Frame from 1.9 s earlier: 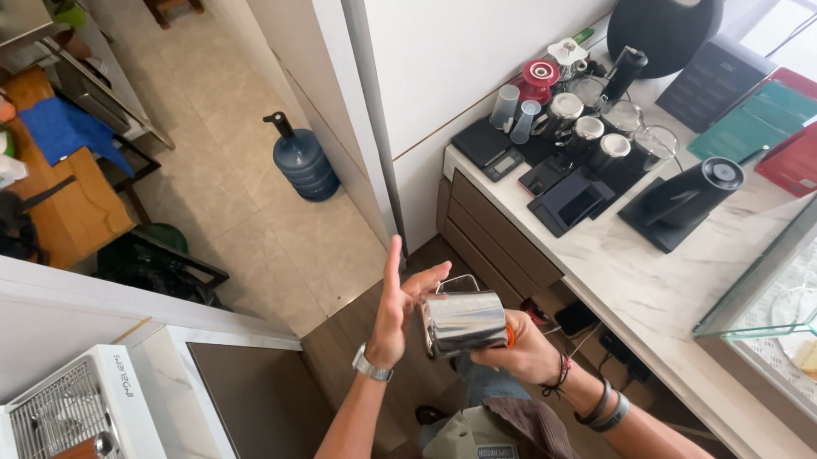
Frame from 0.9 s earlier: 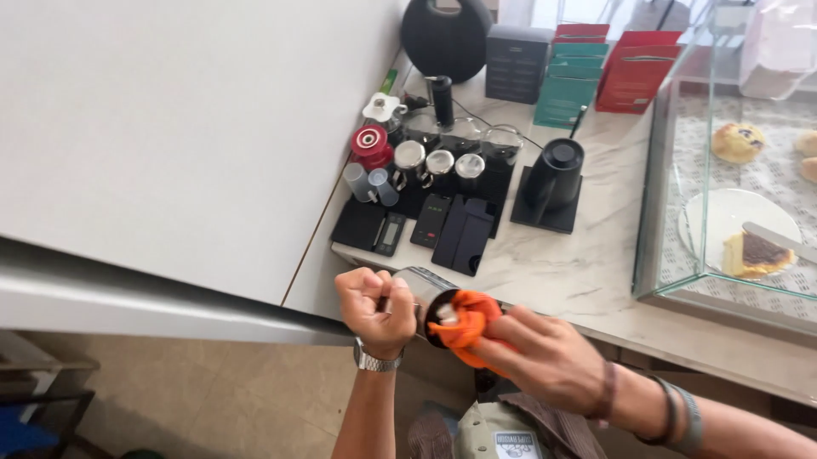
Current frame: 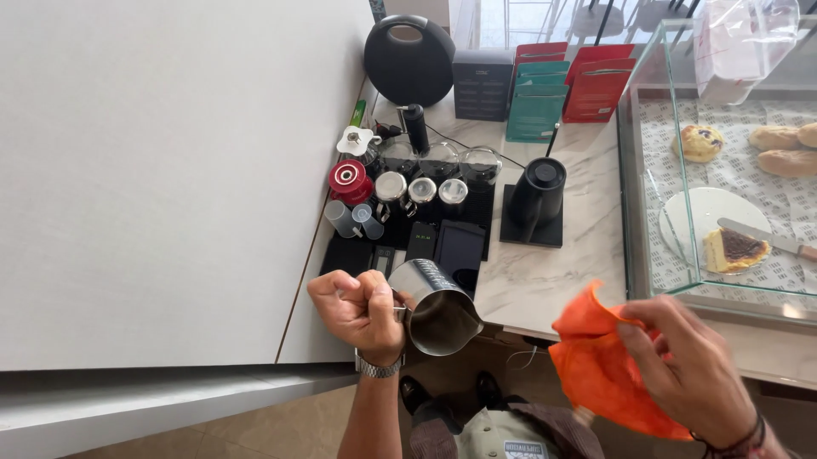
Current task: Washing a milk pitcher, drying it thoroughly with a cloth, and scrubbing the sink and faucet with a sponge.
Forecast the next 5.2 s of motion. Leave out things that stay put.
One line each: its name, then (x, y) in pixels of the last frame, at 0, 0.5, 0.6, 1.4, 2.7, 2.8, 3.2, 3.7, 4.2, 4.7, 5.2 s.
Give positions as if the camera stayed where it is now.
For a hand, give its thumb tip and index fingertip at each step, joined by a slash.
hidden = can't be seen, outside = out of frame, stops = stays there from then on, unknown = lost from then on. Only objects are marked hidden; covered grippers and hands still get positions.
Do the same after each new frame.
large steel milk pitcher: (434, 307) (472, 286) (469, 289) (473, 287) (517, 301) (525, 308) (539, 310) (511, 300) (501, 291) (487, 286) (545, 277)
orange cloth: (610, 370) (462, 339) (460, 333) (504, 303) (556, 324) (561, 326) (544, 338) (551, 323) (537, 282) (512, 335) (595, 307)
left hand: (377, 286)/(356, 290) (420, 271)/(403, 264) (413, 268)/(399, 267) (432, 266)/(417, 258) (505, 261)/(496, 246) (516, 269)/(506, 253) (530, 267)/(520, 259) (492, 259)/(476, 249) (491, 270)/(482, 276) (498, 348)/(496, 338) (492, 296)/(465, 262)
right hand: (627, 329)/(623, 321) (452, 369)/(460, 356) (480, 357)/(468, 351) (488, 355)/(499, 310) (563, 358)/(546, 330) (551, 358)/(536, 331) (529, 340)/(527, 333) (540, 342)/(523, 327) (521, 331)/(524, 332) (488, 356)/(472, 333) (527, 320)/(523, 324)

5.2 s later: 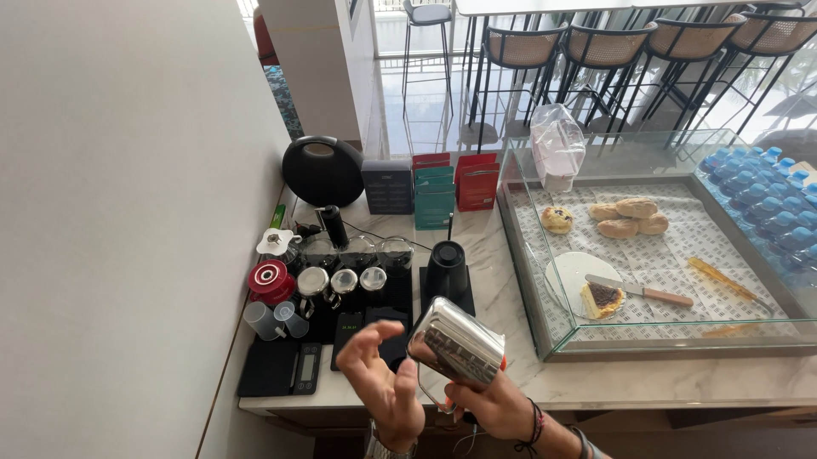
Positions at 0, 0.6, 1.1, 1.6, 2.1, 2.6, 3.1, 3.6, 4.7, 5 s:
large steel milk pitcher: (457, 344) (457, 378) (441, 401) (427, 403) (433, 368) (416, 418) (412, 432) (399, 431) (279, 431) (302, 416)
orange cloth: (502, 365) (470, 437) (485, 395) (463, 371) (489, 377) (428, 355) (439, 400) (408, 390) (322, 382) (336, 368)
left hand: (405, 364)/(377, 337) (442, 386)/(361, 314) (397, 337)/(419, 312) (414, 339)/(399, 347) (404, 374)/(391, 401) (373, 363)/(346, 374) (379, 396)/(355, 404) (386, 362)/(371, 358) (260, 399)/(288, 398) (297, 384)/(297, 384)
right hand: (448, 389)/(446, 394) (459, 450)/(428, 385) (451, 424)/(434, 413) (450, 409)/(450, 394) (418, 451)/(410, 419) (418, 375)/(359, 355) (430, 399)/(446, 420) (402, 391)/(405, 400) (329, 364)/(314, 395) (339, 348)/(327, 374)

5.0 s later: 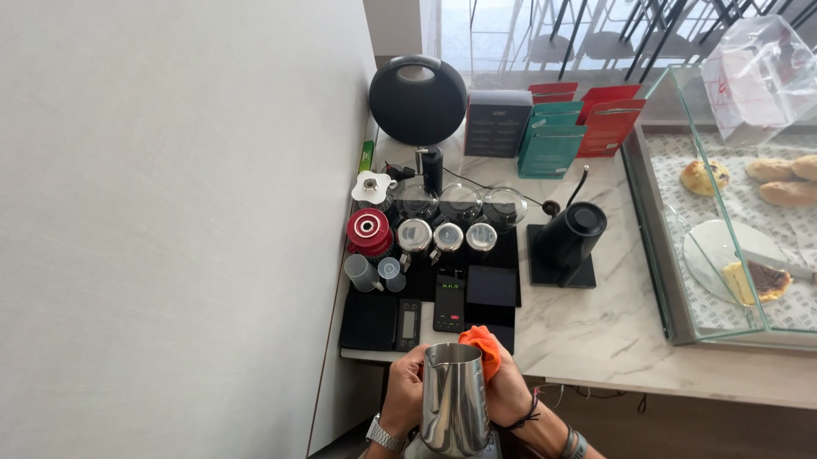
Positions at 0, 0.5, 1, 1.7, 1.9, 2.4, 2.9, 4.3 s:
large steel milk pitcher: (454, 399) (544, 322) (589, 350) (518, 323) (479, 314) (479, 273) (421, 212) (418, 236)
orange cloth: (481, 347) (577, 298) (607, 311) (539, 297) (516, 302) (514, 297) (541, 313) (491, 351)
medium steel milk pitcher: (414, 237) (417, 230) (420, 229) (381, 301) (368, 310) (380, 304) (380, 304) (374, 307)
left hand: (448, 366)/(449, 367) (429, 261)/(431, 226) (420, 241)/(425, 212) (402, 318)/(380, 282) (390, 324)/(365, 291) (496, 286)/(456, 262) (434, 232)/(414, 196) (394, 318)/(362, 286)
right hand: (480, 325)/(473, 354) (579, 279)/(564, 297) (602, 315)/(605, 324) (531, 279)/(527, 293) (512, 284)/(495, 289) (512, 279)/(499, 282) (555, 295)/(550, 302) (493, 348)/(495, 352)

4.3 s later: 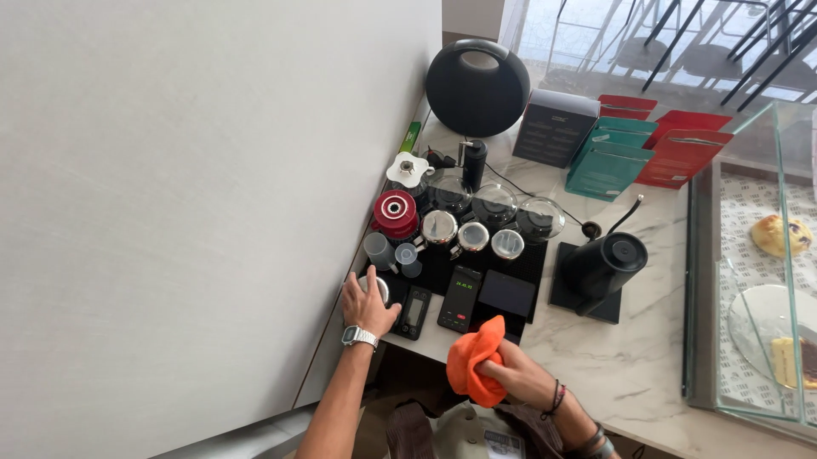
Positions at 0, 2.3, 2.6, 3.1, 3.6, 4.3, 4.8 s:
medium steel milk pitcher: (373, 291) outside outside hidden hidden hidden hidden
left hand: (395, 303)/(371, 266) outside outside unknown

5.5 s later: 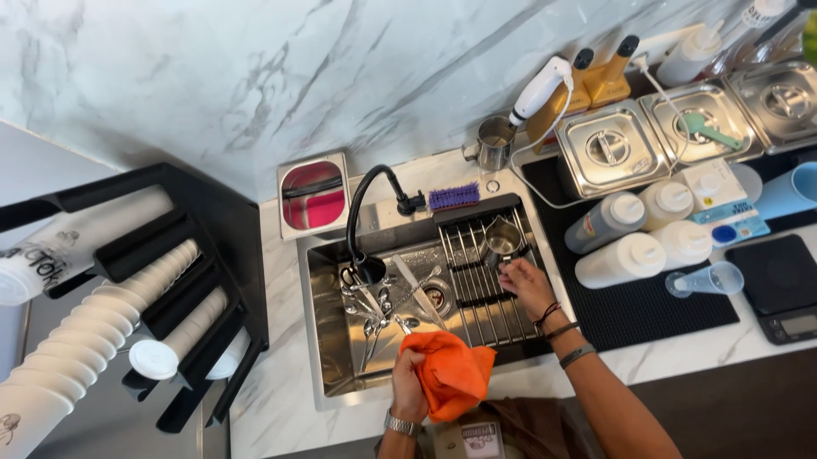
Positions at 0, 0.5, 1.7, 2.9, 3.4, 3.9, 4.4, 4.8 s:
orange cloth: (448, 372) (450, 348) (432, 163) (377, 179) (387, 183) (358, 197) (334, 214) (378, 210)
square steel knock box with pink interior: (314, 196) (314, 196) (314, 196) (314, 196) (308, 201) (264, 213) (255, 210) (256, 208)
left hand: (423, 354)/(435, 346) (426, 339)/(434, 322) (373, 293)/(346, 280) (332, 272)/(339, 258) (311, 231)/(306, 229) (270, 243)/(264, 242) (252, 244)/(267, 246) (310, 322)/(327, 310)
right hand: (507, 266)/(506, 273) (516, 268)/(520, 271) (429, 175)/(431, 180) (416, 174)/(412, 189) (372, 213)/(374, 185) (347, 225)/(342, 208) (344, 235)/(331, 234) (392, 238)/(368, 224)

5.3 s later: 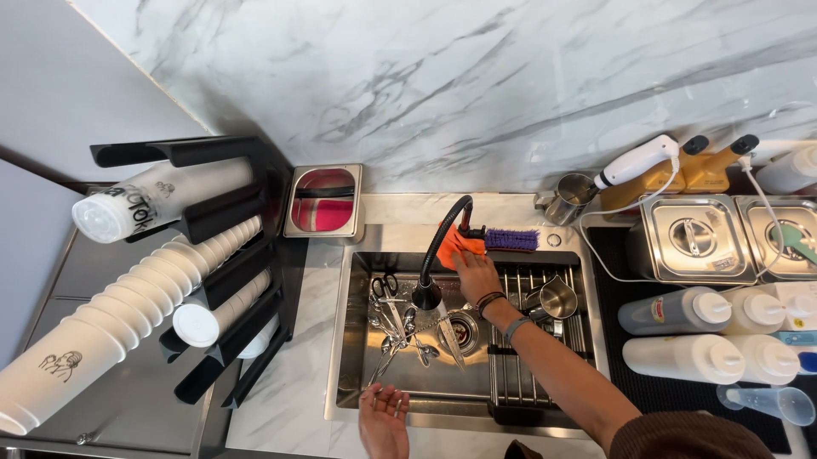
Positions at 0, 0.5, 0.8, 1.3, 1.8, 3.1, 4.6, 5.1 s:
orange cloth: (457, 247) (406, 235) (377, 227) (428, 231) (478, 243) outside outside outside
left hand: (370, 390)/(379, 386) (368, 390)/(378, 387) (372, 406)/(380, 405) (396, 355)/(400, 355) (409, 402)/(415, 400) (536, 441)/(542, 441) unknown
right hand: (465, 268)/(454, 253) (419, 257)/(399, 245) (383, 256)/(364, 246) (436, 262)/(418, 246) (479, 265)/(474, 254) outside/(546, 447) outside outside

